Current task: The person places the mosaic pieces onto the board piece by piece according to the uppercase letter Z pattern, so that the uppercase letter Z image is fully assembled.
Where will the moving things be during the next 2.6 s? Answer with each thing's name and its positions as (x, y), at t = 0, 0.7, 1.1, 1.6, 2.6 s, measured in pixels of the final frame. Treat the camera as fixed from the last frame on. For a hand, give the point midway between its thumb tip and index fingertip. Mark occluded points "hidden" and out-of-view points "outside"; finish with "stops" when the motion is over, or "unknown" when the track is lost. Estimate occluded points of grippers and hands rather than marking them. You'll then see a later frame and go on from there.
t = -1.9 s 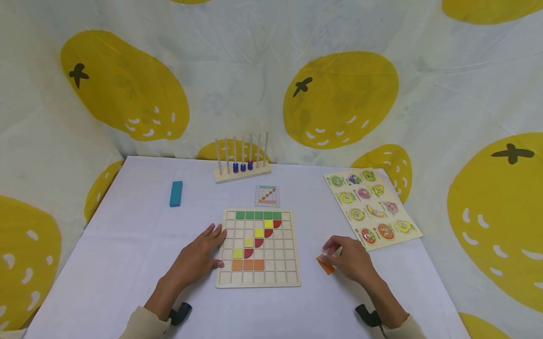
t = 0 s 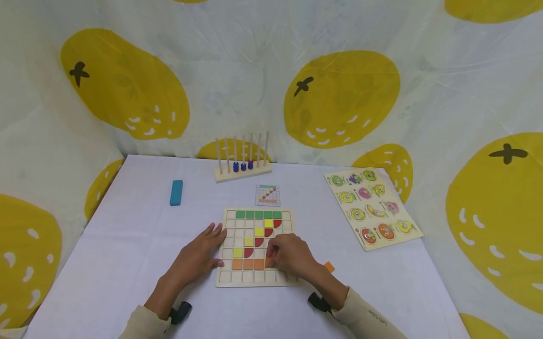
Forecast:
right hand: (273, 263) (299, 259) (329, 263) (332, 269) unknown

